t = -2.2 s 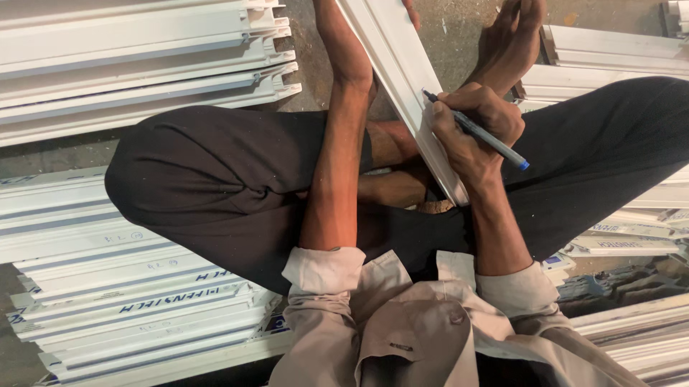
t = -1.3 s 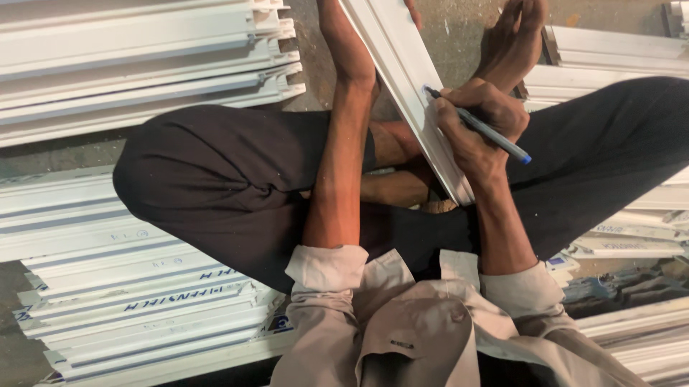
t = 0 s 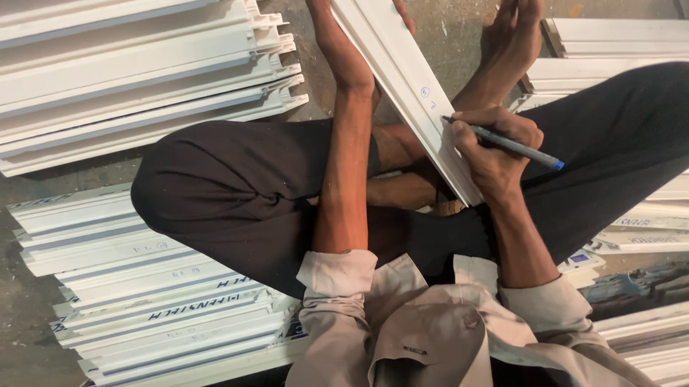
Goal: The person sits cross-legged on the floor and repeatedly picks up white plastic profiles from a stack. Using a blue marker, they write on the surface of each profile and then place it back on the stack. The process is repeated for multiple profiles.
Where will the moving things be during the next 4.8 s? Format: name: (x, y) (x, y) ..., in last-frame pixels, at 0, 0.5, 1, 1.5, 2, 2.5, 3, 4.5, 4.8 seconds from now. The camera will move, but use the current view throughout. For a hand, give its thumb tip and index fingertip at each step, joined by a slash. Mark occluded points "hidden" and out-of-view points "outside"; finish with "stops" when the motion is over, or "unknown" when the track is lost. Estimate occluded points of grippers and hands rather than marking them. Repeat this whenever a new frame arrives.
blue marker pen: (504, 142) (497, 140) (495, 137) (658, 114) outside outside outside outside outside
white plastic profile: (401, 81) (397, 81) (396, 83) (409, 30) outside outside outside outside outside
right hand: (459, 119)/(461, 114) (454, 119)/(457, 113) (453, 116)/(456, 111) (614, 72)/(602, 80) outside outside outside outside outside

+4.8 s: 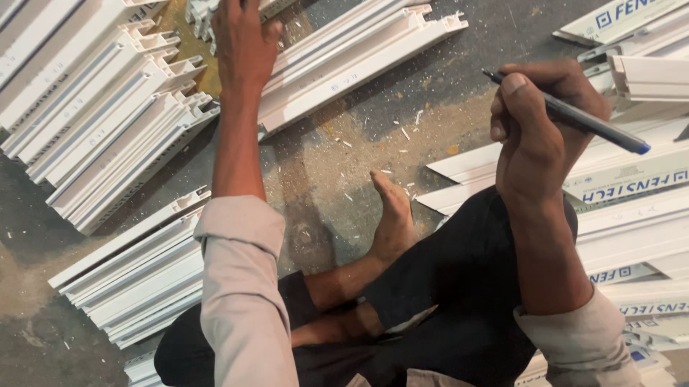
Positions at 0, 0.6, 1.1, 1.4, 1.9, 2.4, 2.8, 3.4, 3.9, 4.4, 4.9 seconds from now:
blue marker pen: (566, 112) (532, 110) (433, 200) (353, 300) (387, 309) (359, 293) (362, 288) (361, 286) (360, 291) (364, 287) (387, 280)
white plastic profile: (269, 11) (265, 16) (303, 324) (144, 375) (232, 361) (250, 297) (203, 322) (206, 319) (202, 325) (205, 319) (256, 298)
left hand: (277, 24)/outside (264, 22)/(246, 1) (327, 272)/(285, 259) (377, 306)/(325, 280) (213, 260)/(232, 243) (230, 239)/(245, 233) (228, 240)/(244, 234) (230, 240)/(246, 232) (230, 241)/(246, 233) (232, 236)/(248, 230) (242, 231)/(264, 215)
right hand: (520, 78)/(513, 83) (498, 75)/(496, 50) (370, 201)/(383, 154) (316, 316)/(304, 261) (357, 301)/(339, 274) (337, 285)/(332, 272) (336, 282)/(342, 275) (336, 281)/(342, 276) (336, 285)/(342, 281) (338, 280)/(345, 276) (355, 285)/(344, 257)

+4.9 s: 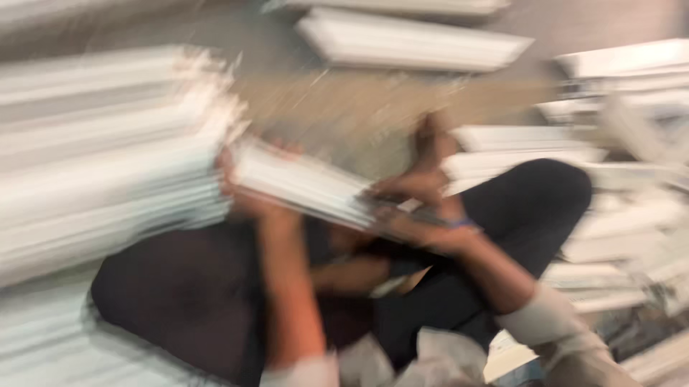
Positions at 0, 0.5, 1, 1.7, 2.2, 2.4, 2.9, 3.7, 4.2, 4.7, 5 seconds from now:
blue marker pen: (428, 216) (395, 224) (426, 211) (426, 214) (423, 211) (434, 210) (433, 216) (431, 211) (456, 214) (420, 226) (408, 241)
white plastic profile: (323, 193) (316, 190) (336, 175) (341, 179) (345, 180) (347, 179) (349, 181) (349, 182) (356, 181) (324, 188) (303, 187)
left hand: (219, 148)/(247, 140) (231, 149)/(257, 133) (275, 142)/(288, 122) (281, 142)/(309, 140) (282, 140)/(308, 139) (284, 142)/(311, 141) (283, 140)/(311, 142) (284, 142)/(310, 141) (275, 143)/(315, 130) (273, 144)/(294, 130) (278, 156)/(299, 160)
right hand: (388, 220)/(377, 191) (369, 232)/(355, 218) (386, 208)/(390, 202) (385, 205)/(391, 200) (382, 203)/(390, 199) (392, 202)/(395, 198) (392, 207)/(400, 204) (390, 205)/(395, 198) (420, 206)/(423, 201) (397, 214)/(389, 201) (378, 228)/(386, 224)

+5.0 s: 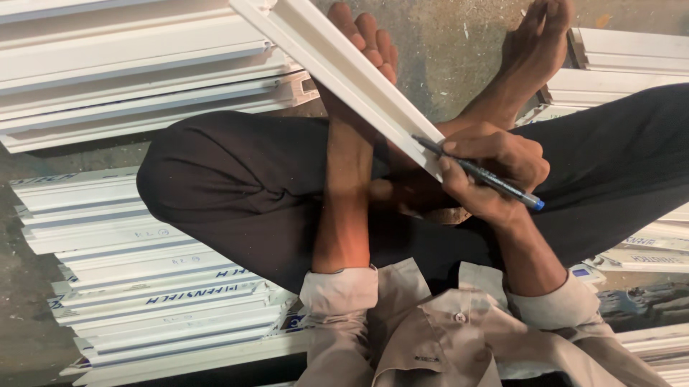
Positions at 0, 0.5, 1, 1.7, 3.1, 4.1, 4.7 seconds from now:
blue marker pen: (479, 173) (465, 170) (461, 167) (458, 166) (472, 172) (479, 169) (476, 177)
white plastic profile: (361, 91) (352, 90) (350, 87) (350, 87) (347, 90) (343, 82) (333, 91)
left hand: (336, 46)/(361, 54) (342, 52)/(355, 49) (334, 53)/(352, 53) (333, 51)/(349, 50) (318, 54)/(347, 49) (322, 38)/(344, 37) (313, 60)/(332, 39)
right hand: (444, 152)/(456, 149) (435, 148)/(446, 151) (430, 145)/(442, 150) (430, 146)/(438, 149) (440, 153)/(450, 154) (450, 149)/(460, 154) (448, 153)/(457, 156)

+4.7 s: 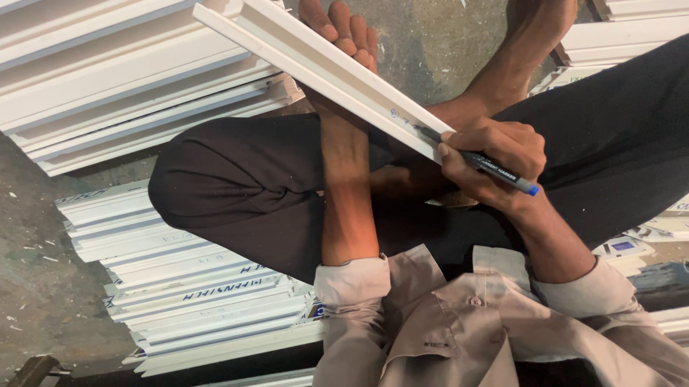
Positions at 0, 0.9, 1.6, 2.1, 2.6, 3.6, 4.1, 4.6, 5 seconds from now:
blue marker pen: (477, 160) outside outside outside outside outside outside outside outside
white plastic profile: (336, 82) outside outside outside outside outside stops
left hand: (312, 53)/(328, 29) outside outside outside outside outside unknown
right hand: (447, 137)/(456, 139) outside outside outside outside unknown

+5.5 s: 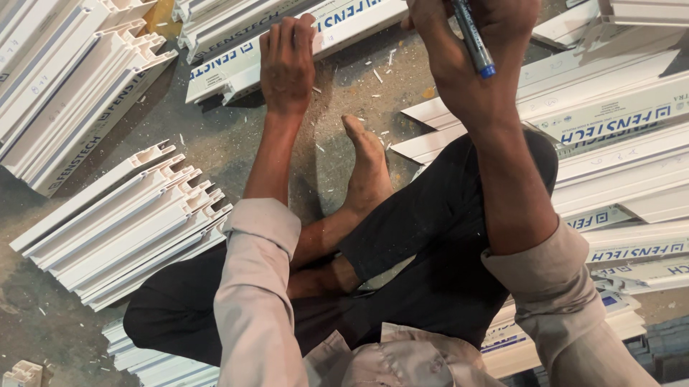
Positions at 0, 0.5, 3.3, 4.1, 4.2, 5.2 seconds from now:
blue marker pen: (469, 30) (466, 32) (478, 47) (447, 11) (441, 12) (339, 128)
white plastic profile: (334, 41) (331, 41) (306, 13) stops
white plastic profile: hidden hidden hidden outside outside (146, 152)
left hand: (312, 29)/(307, 17) (300, 30)/(291, 7) (286, 23)/(293, 10) outside outside (192, 113)/(183, 84)
right hand: outside/(414, 13) outside/(409, 13) (437, 14)/(432, 22) outside outside (313, 195)/(301, 114)

